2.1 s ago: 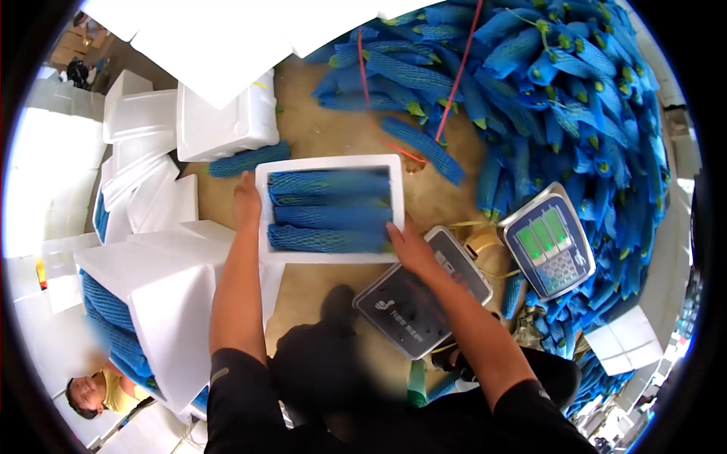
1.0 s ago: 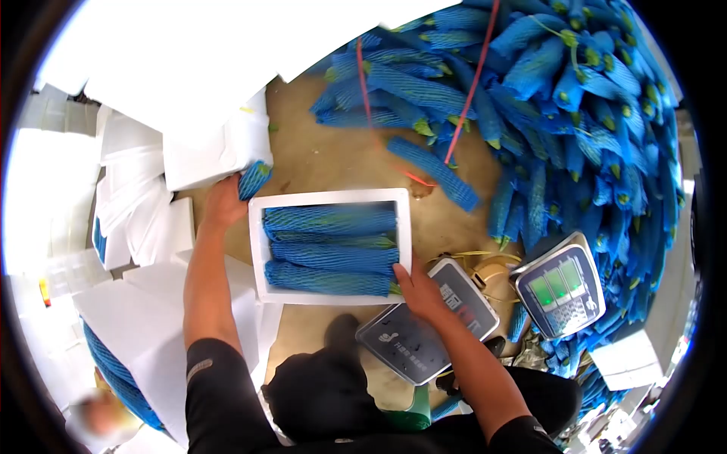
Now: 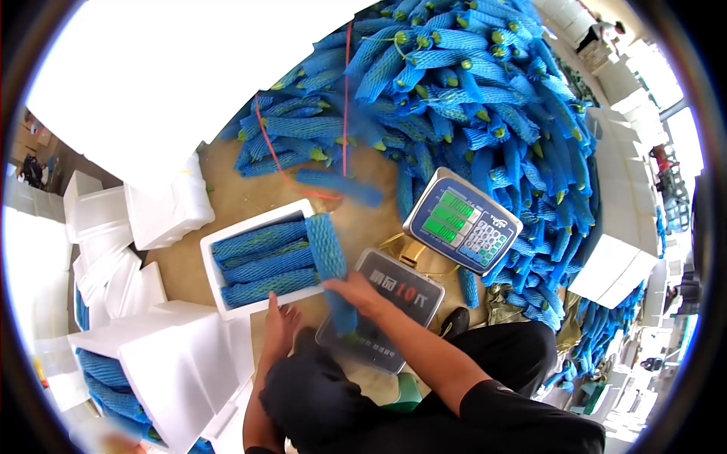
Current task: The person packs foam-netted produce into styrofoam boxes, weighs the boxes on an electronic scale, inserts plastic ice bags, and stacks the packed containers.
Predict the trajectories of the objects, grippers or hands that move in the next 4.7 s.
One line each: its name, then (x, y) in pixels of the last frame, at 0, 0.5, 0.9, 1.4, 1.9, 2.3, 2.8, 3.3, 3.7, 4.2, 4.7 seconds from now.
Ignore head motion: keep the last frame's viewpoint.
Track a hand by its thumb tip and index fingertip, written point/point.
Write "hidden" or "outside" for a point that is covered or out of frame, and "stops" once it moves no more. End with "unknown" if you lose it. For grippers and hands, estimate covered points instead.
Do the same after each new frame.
blue-netted gourd: (331, 270) (281, 271) (347, 273) (574, 390) (503, 388) (501, 396) (507, 374) (505, 377) (492, 403) (515, 400) (540, 395)
white foam box: hidden hidden (521, 391) (521, 391) (521, 391) (521, 391) (521, 385) (519, 386) (523, 393) (511, 385) (551, 388)
left hand: (274, 298)/(281, 301) (246, 302)/(247, 295) outside/(354, 410) unknown
right hand: (325, 284)/(327, 276) (276, 283)/(279, 269) (332, 283)/(337, 265) (577, 402)/(559, 374) (501, 386)/(501, 387) (504, 392)/(500, 391) (511, 378)/(501, 378) (506, 372)/(502, 377) (492, 409)/(486, 396) (470, 416)/(481, 402) (533, 407)/(549, 395)

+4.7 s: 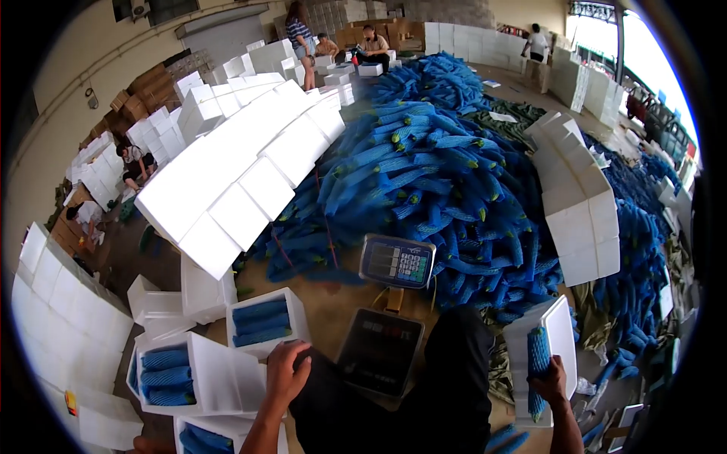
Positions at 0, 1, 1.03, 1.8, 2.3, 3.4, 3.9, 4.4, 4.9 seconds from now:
blue-netted gourd: (537, 370) (352, 388) (347, 389) (358, 367) (378, 337) (389, 350) stops
white foam box: (543, 358) (361, 312) (360, 314) (382, 329) (384, 339) stops
left hand: (308, 360)/(307, 348) (287, 409)/(272, 396) (285, 409)/(270, 397) (287, 410)/(274, 398) (287, 400)/(276, 390) outside outside outside outside
right hand: (532, 383)/(544, 365) (369, 390)/(358, 368) (364, 391)/(354, 369) (353, 380)/(361, 365) (371, 341)/(381, 325) (393, 329)/(390, 314) (412, 317)/(410, 305) (403, 301)/(400, 295) (311, 335)/(303, 322)

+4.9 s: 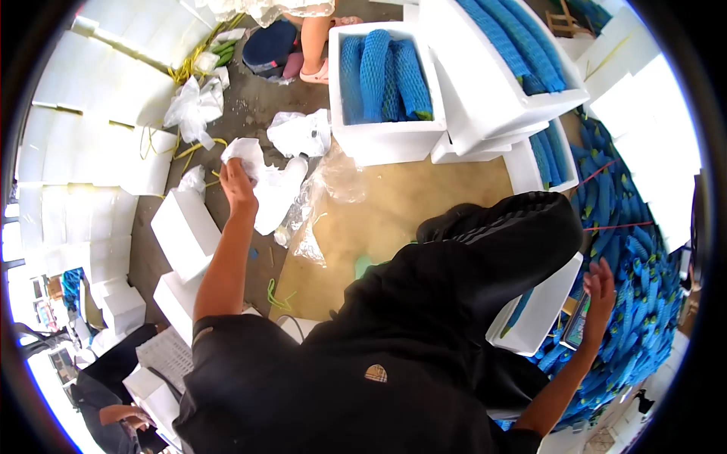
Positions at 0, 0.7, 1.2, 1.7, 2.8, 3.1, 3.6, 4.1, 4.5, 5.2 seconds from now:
translucent white plastic bag: (267, 184) (427, 133) (663, 248) (657, 306) (588, 354) (587, 338) (570, 319) (566, 308) (534, 307) hidden
right hand: (597, 277)/(602, 261) (483, 178)/(487, 157) (640, 203)/(657, 201) (631, 333)/(623, 315) (623, 352)/(616, 346) (614, 329)/(602, 334) (598, 338)/(595, 329) (575, 328)/(573, 317) (539, 298)/(537, 301) (393, 395)/(379, 395)

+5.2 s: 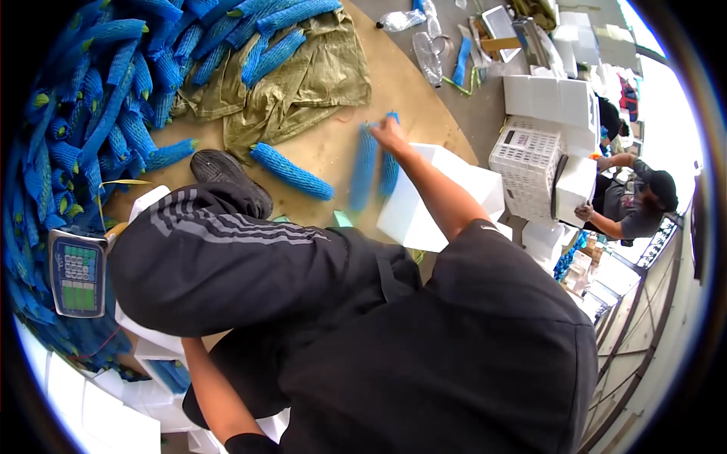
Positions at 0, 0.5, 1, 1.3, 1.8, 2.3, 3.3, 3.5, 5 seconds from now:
blue-netted gourd: (363, 168) (329, 151) (300, 149) outside hidden (115, 325) (144, 269) stops
blue-netted gourd: (292, 171) (292, 171) (284, 162) (140, 108) (30, 323) (142, 318) (156, 272) stops
blue-netted gourd: (390, 159) (390, 159) (390, 159) (390, 159) (394, 147) (360, 155) (197, 82) (31, 310) hidden
left hand: (194, 292)/(187, 285) (190, 305)/(181, 300) (109, 290)/(99, 276) (129, 173)/(91, 122) (83, 415)/(31, 316) (165, 361)/(109, 332) (177, 300)/(154, 291) (184, 311)/(175, 306) (183, 328)/(169, 323)
right hand: (363, 130)/(378, 128) (325, 171)/(328, 165) (295, 180)/(295, 159) (176, 92)/(195, 16) (375, 154)/(392, 143) (352, 157)/(357, 160) (277, 93)/(269, 66) (86, 246)/(46, 189) (76, 167)/(78, 145)

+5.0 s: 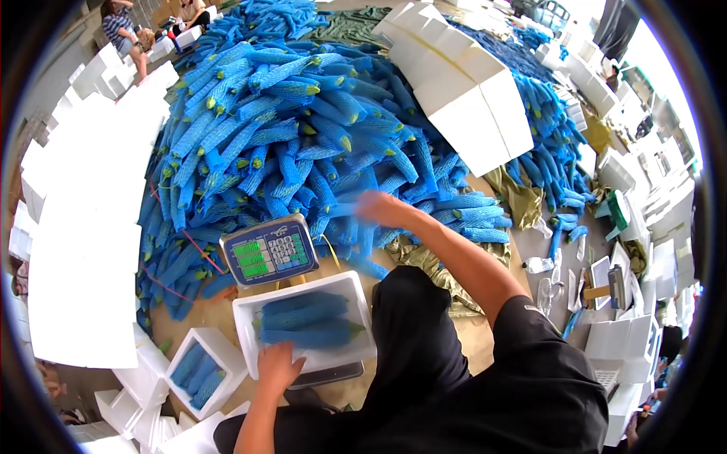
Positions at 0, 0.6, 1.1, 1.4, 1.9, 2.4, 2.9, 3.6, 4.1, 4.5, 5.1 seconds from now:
blue-netted gourd: hidden (321, 130) (328, 167) (319, 178) hidden hidden hidden hidden hidden hidden hidden
blue-netted gourd: (236, 145) (236, 145) (236, 145) (236, 145) (236, 145) (270, 162) (314, 165) (314, 165) hidden hidden hidden
left hand: (302, 360)/(293, 347) (324, 349)/(316, 331) (336, 354)/(331, 336) (308, 319)/(305, 294) (251, 220)/(248, 206) (244, 240)/(247, 241) (273, 236)/(276, 239) (224, 163)/(216, 138) (217, 121)/(194, 102) (223, 121)/(201, 97) (220, 125)/(203, 98)
right hand: (353, 214)/(354, 203) (317, 138)/(336, 144) (350, 194)/(355, 183) (316, 156)/(314, 134) (208, 138)/(215, 129) (260, 165)/(253, 158) (322, 150)/(309, 134) (304, 102)/(308, 78) (314, 102)/(309, 78) (315, 104)/(309, 79) (308, 102)/(311, 88)

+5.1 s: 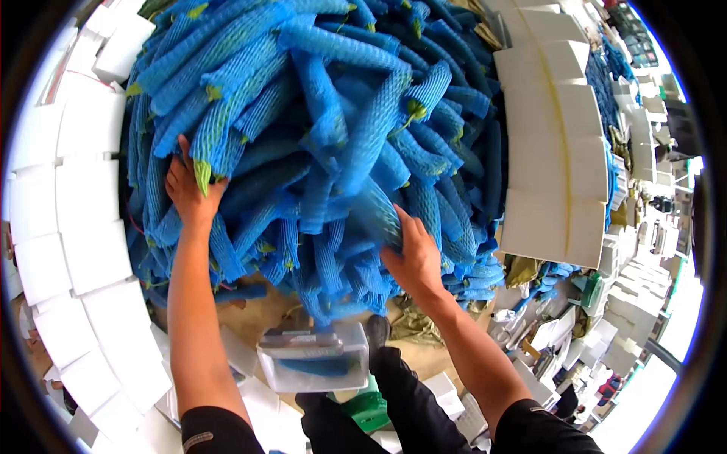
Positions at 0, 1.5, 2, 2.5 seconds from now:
blue-netted gourd: (378, 216) (325, 411) hidden hidden
right hand: (388, 250)/(399, 210) (358, 403)/(344, 391) (363, 170)/(385, 112) (344, 143)/(351, 82)

